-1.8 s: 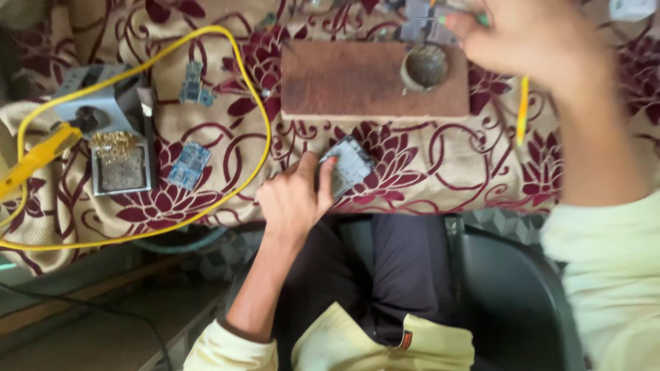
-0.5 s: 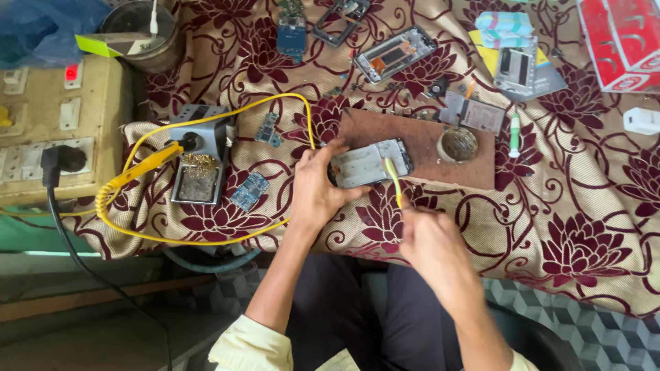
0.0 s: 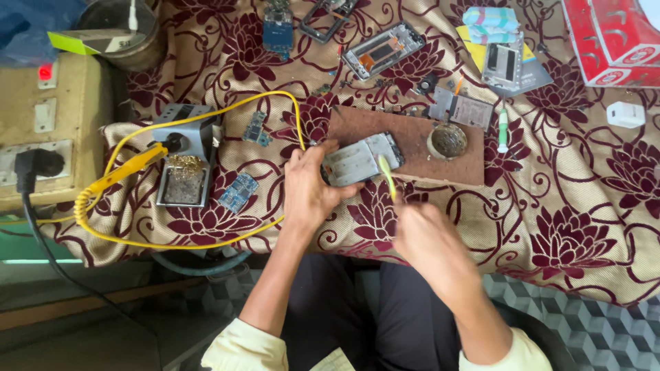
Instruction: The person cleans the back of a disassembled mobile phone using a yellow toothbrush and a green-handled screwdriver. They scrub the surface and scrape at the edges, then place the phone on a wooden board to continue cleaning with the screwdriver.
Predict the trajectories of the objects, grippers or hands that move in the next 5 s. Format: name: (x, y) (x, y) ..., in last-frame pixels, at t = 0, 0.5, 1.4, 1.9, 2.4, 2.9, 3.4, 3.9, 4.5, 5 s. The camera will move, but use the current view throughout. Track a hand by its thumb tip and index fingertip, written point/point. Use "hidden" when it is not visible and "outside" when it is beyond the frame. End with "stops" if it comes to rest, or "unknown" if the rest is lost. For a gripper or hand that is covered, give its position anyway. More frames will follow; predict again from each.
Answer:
disassembled phone with silver back plate: (362, 160) (361, 157) (358, 161) (386, 163) (387, 163) (389, 163) (390, 163) (391, 166) stops
yellow toothbrush: (391, 185) (393, 184) (458, 196) (433, 155) (434, 155) (436, 152) (436, 154) (417, 155) (412, 160) (418, 160)
left hand: (357, 189)/(334, 142) (356, 188)/(333, 143) (352, 193)/(340, 150) (342, 178)/(337, 148) (341, 180)/(338, 154) (335, 179)/(338, 151) (341, 179)/(340, 150) (343, 170)/(340, 157) (341, 167)/(339, 158) (340, 164)/(334, 158)
right hand: (402, 220)/(397, 192) (397, 223)/(397, 211) (416, 192)/(418, 193) (415, 166)/(412, 167) (419, 165)/(418, 165) (421, 164)/(419, 163) (419, 169)/(416, 168) (403, 178)/(393, 176) (395, 185)/(390, 178) (399, 182)/(393, 176)

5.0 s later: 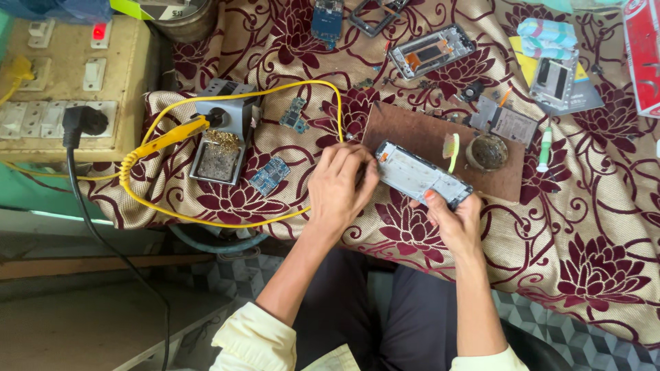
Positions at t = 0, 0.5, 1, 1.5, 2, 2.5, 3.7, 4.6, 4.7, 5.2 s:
yellow toothbrush: (451, 170) (453, 170) (452, 170) (459, 170) (459, 169) (459, 170) (461, 170) (463, 165) (464, 165) (464, 159)
left hand: (372, 163)/(367, 157) (376, 164)/(373, 158) (375, 168)/(369, 160) (355, 156)/(356, 155) (363, 155)/(360, 164) (373, 175)/(374, 167) (374, 189)/(377, 177) (367, 190)/(377, 175) (364, 189)/(375, 175) (369, 193)/(374, 181)
right hand: (428, 190)/(421, 184) (429, 189)/(422, 182) (426, 191)/(422, 188) (433, 191)/(426, 188) (437, 193)/(427, 188) (436, 193)/(429, 187) (441, 192)/(436, 186) (431, 190)/(434, 181) (432, 190)/(435, 180) (437, 185)/(445, 165)

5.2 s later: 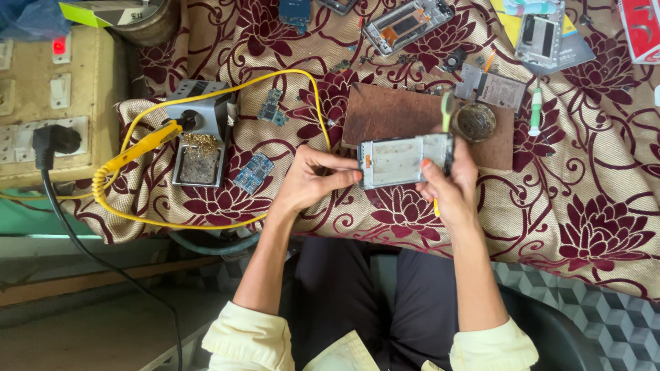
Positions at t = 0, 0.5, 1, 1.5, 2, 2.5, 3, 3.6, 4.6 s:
disassembled phone with silver back plate: (405, 161) (388, 172) (346, 167) (316, 169) (320, 168) stops
yellow toothbrush: (445, 131) (410, 132) (602, 114) (566, 143) (536, 167) stops
green-handled screwdriver: (535, 109) (535, 109) (535, 109) (549, 112) (423, 221) (412, 235) (413, 240) (404, 249) (417, 251)
left hand: (355, 178)/(359, 165) (357, 191)/(366, 162) (337, 182)/(364, 158) (260, 151)/(343, 138) (267, 152)/(350, 139) (269, 155)/(351, 144) (276, 155)/(350, 152) (275, 164)/(341, 158) (273, 162)/(340, 156)
right hand: (424, 161)/(431, 139) (409, 163)/(408, 132) (559, 139)/(573, 110) (532, 146)/(531, 129) (416, 217)/(422, 207) (379, 219)/(377, 215) (380, 224)/(388, 224) (377, 218)/(371, 215) (390, 226)/(404, 220)

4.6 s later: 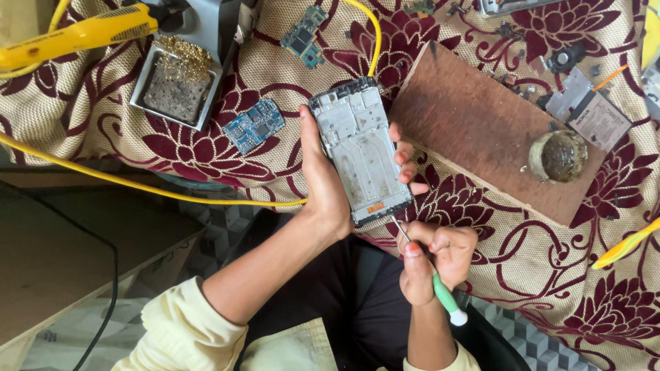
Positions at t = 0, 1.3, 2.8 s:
green-handled screwdriver: (435, 280) (422, 267) (421, 262)
left hand: (293, 110)/(394, 139) (292, 108)/(395, 141) (310, 100)/(405, 125)
right hand: (415, 242)/(435, 241) (396, 258)/(417, 244) (397, 252)/(393, 238)

